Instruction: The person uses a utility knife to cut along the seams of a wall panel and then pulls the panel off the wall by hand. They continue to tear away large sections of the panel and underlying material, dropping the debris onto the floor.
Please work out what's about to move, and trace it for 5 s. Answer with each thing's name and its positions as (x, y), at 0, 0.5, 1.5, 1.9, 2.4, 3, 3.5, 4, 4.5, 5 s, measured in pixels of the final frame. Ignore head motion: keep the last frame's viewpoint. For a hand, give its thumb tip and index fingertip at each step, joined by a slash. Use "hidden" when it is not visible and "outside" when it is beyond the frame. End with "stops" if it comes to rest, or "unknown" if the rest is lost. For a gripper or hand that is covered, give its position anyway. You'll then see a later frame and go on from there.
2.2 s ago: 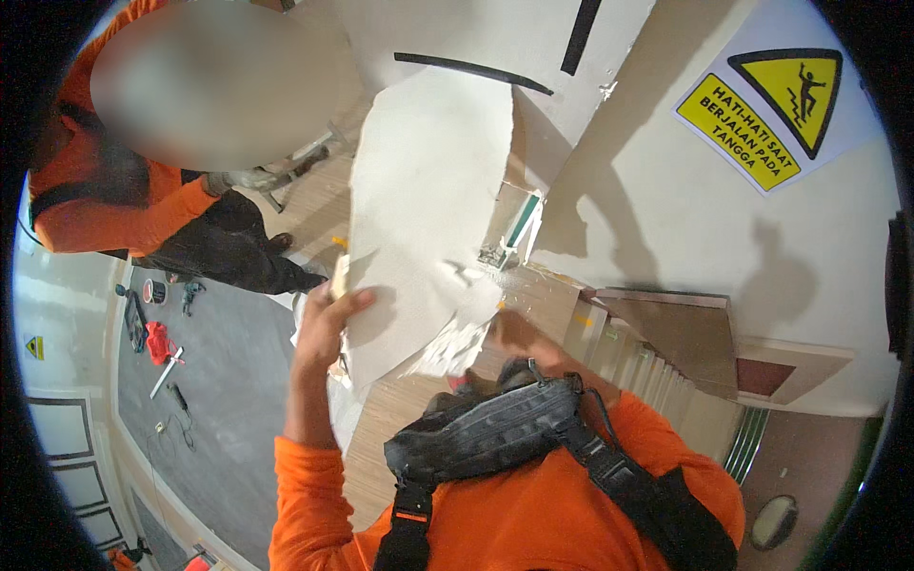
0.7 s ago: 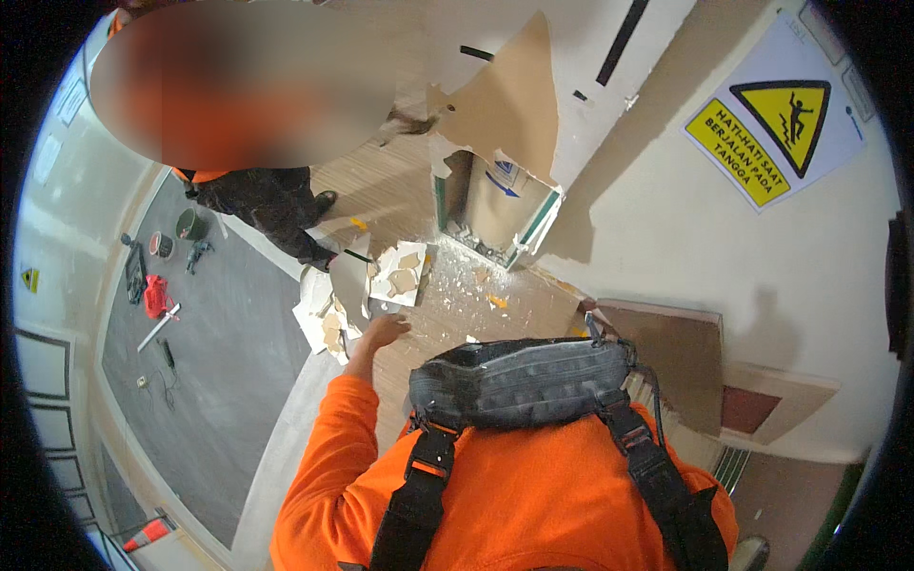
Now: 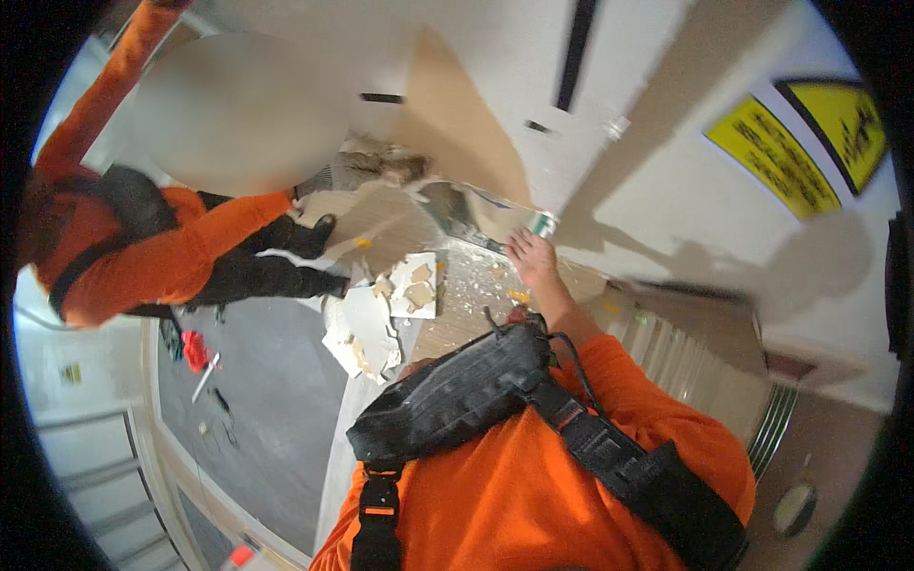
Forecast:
small brown drywall piece: (488, 174) (488, 174) (492, 169) (495, 174) (493, 167) (431, 241) hidden hidden hidden hidden
left hand: (429, 390)/(433, 383) (325, 234)/(322, 215) (460, 164)/(489, 166) (433, 143)/(454, 139) (440, 133)/(455, 129) (388, 224)/(393, 218) (454, 116)/(487, 99) (453, 107)/(481, 91) (456, 109)/(485, 91) (467, 114)/(495, 92)
right hand: (536, 230)/(523, 227) (537, 231)/(526, 232) (569, 222)/(535, 198) (582, 214)/(565, 185) (581, 208)/(574, 180) (523, 262)/(510, 254) (611, 193)/(585, 154) (596, 173)/(594, 146) (603, 167)/(591, 141) (591, 160)/(573, 132)

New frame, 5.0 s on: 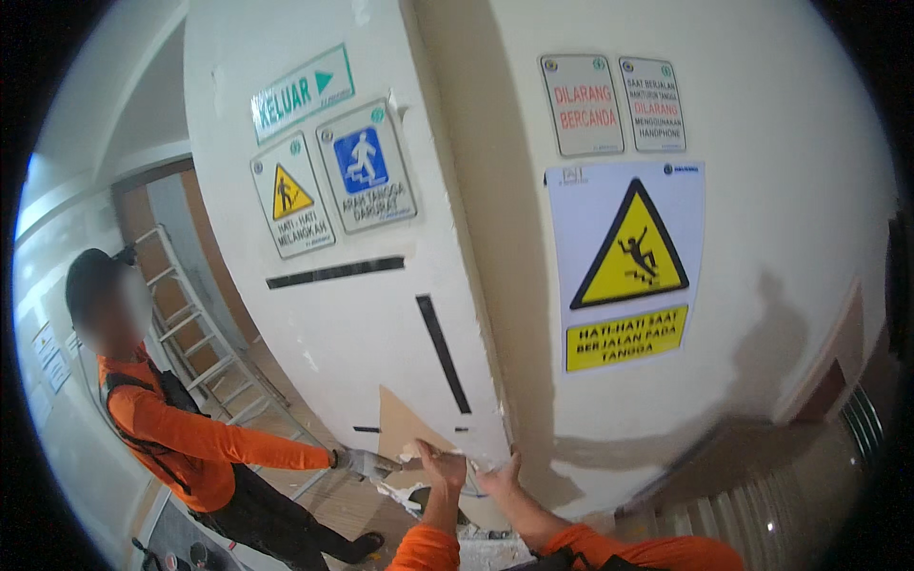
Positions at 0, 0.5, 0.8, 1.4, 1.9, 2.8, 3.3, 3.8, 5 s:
left hand: (418, 438)/(435, 418) (427, 442)/(439, 424) (427, 438)/(441, 427) (437, 435)/(452, 421) (435, 435)/(450, 421) (431, 430)/(450, 418) (403, 435)/(415, 424) (389, 446)/(405, 428) (391, 432)/(418, 415)
right hand: (518, 438)/(498, 426) (512, 445)/(490, 446) (555, 430)/(560, 422) (523, 371)/(516, 371) (515, 368)/(505, 367) (540, 446)/(508, 452) (520, 435)/(498, 430) (528, 440)/(503, 436) (494, 432)/(458, 426)

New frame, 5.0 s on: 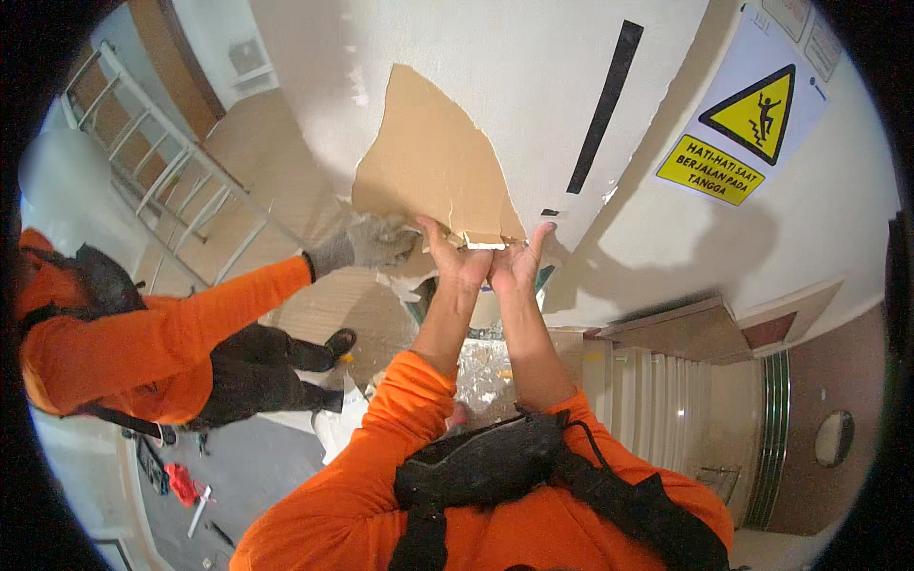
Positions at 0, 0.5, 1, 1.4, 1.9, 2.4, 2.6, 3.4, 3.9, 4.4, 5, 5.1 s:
creased brown drywall piece: (450, 207) (453, 210) (425, 283) (271, 406) (316, 472) hidden hidden hidden hidden hidden hidden hidden
jagged brown drywall fragment: hidden hidden hidden (437, 295) (423, 275) (408, 329) (386, 360) hidden hidden hidden hidden hidden
small white drywall scrap: hidden hidden hidden (391, 281) (391, 281) (379, 271) (351, 272) hidden hidden hidden hidden hidden
narrow drywall edge scrap: hidden hidden hidden hidden hidden hidden hidden (367, 212) (333, 270) hidden hidden hidden
left hand: (418, 217)/(452, 194) (414, 234)/(451, 211) (374, 279)/(411, 247) (256, 401)/(268, 381) (392, 333)/(374, 333) (387, 268)/(377, 274) (367, 277)/(364, 279) (383, 237)/(368, 224) (343, 290)/(333, 292) (414, 404)/(406, 396) (382, 129)/(400, 107) (367, 115)/(385, 94)
right hand: (551, 230)/(497, 213) (551, 237)/(505, 221) (564, 265)/(557, 279) (511, 317)/(508, 314) (421, 264)/(409, 230) (407, 328)/(424, 330) (396, 363)/(403, 359) (485, 298)/(480, 290) (603, 362)/(594, 355) (567, 311)/(559, 300) outside unknown

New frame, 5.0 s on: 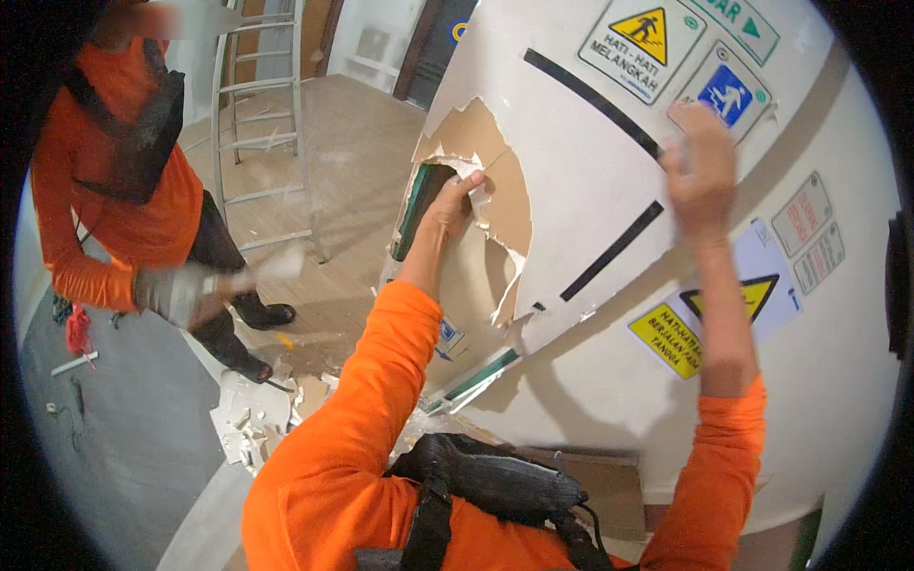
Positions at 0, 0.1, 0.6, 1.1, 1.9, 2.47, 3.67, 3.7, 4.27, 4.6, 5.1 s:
large drywall panel with signs: (607, 128) (607, 128) (607, 128) (594, 106) (752, 223) (792, 335) (758, 270) (763, 277) (730, 215) (711, 207) (722, 219)
left hand: (477, 174)/(491, 170) (474, 159)/(489, 155) (488, 154)/(494, 154) (480, 150)/(487, 151) (462, 197)/(462, 191) (631, 328)/(652, 277) (639, 160)/(613, 165) (638, 163)/(610, 169) (653, 208)/(632, 204) (649, 201)/(629, 194) (664, 161)/(650, 164)
right hand: (673, 148)/(672, 118) (724, 115)/(727, 86) (454, 87)/(450, 76) (421, 97)/(446, 90) (414, 34)/(450, 35) (796, 165)/(797, 135) (748, 264)/(739, 260) (750, 268)/(740, 264) (766, 311)/(772, 283) (763, 299)/(768, 274) (748, 325)/(767, 298)

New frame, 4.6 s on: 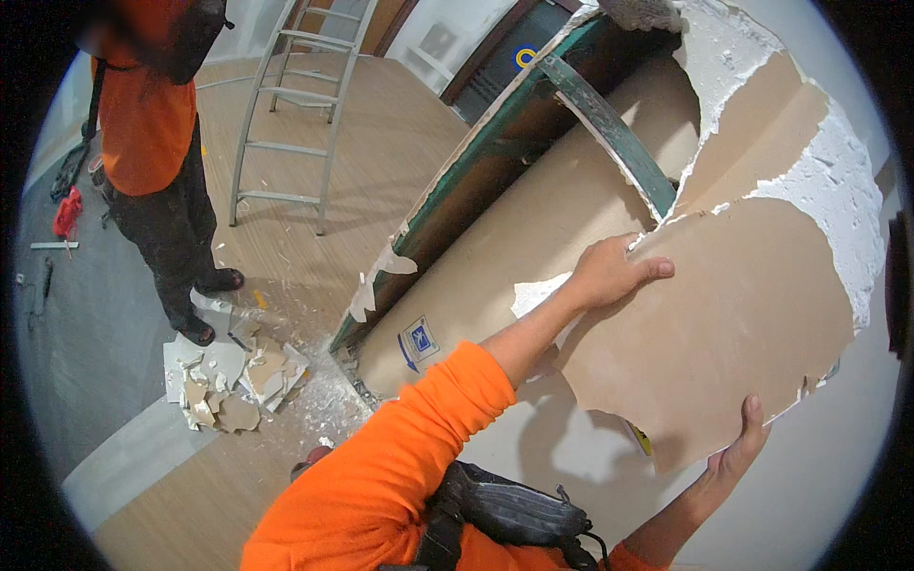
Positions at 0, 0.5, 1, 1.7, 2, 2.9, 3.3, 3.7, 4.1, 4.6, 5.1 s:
large drywall panel with signs: (728, 293) (734, 304) (733, 380) (642, 479) (627, 489) outside (473, 524) (443, 507) (341, 482) (208, 389) (208, 389)
long torn drywall strip: hidden hidden hidden (664, 362) (637, 326) (589, 337) (564, 348) (459, 392) (173, 419) (162, 436) (155, 425)
left hand: (671, 270)/(651, 258) (699, 234)/(679, 234) (699, 293)/(654, 272) (682, 405)/(678, 351) (691, 349)/(681, 281) (660, 338)/(650, 334) (664, 406)/(658, 392) (548, 431)/(536, 422) (126, 421)/(119, 421) (157, 476)/(157, 466) (230, 487)/(227, 480)
right hand: (755, 395)/(762, 371) (736, 418)/(757, 395) (717, 500)/(727, 469) (565, 529)/(566, 513) (514, 517)/(526, 502) outside (461, 555)/(452, 553) (421, 542)/(418, 542) (330, 515)/(338, 517) (274, 491)/(278, 487) outside

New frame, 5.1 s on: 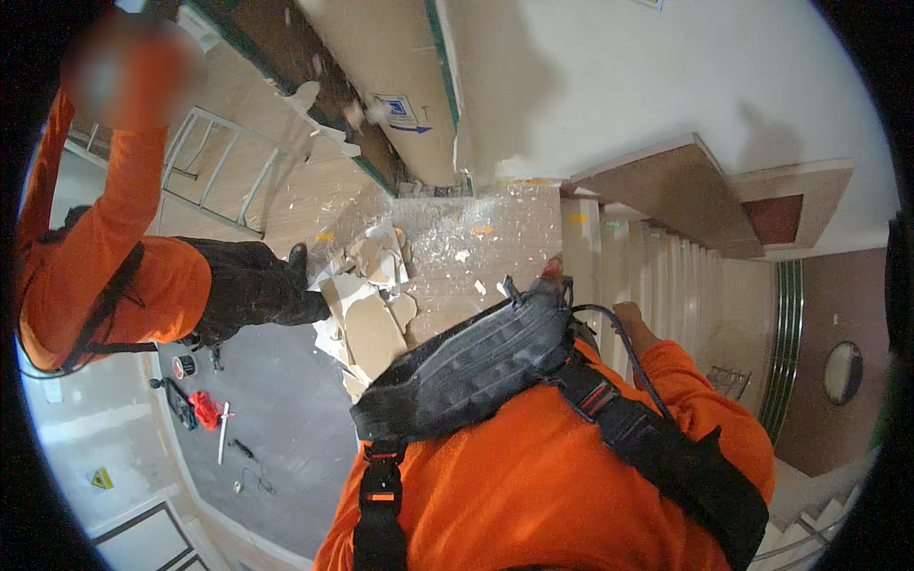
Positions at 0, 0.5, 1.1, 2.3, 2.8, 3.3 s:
left hand: (403, 362)/(401, 361) (460, 193)/(458, 196) (445, 464)/(450, 462) (312, 397)/(312, 391) (375, 526)/(389, 521) (311, 514)/(322, 511)
right hand: (608, 305)/(606, 309) (610, 248)/(606, 251) (587, 228)/(588, 242) (342, 344)/(341, 338) (327, 366)/(335, 362) (292, 387)/(300, 388)

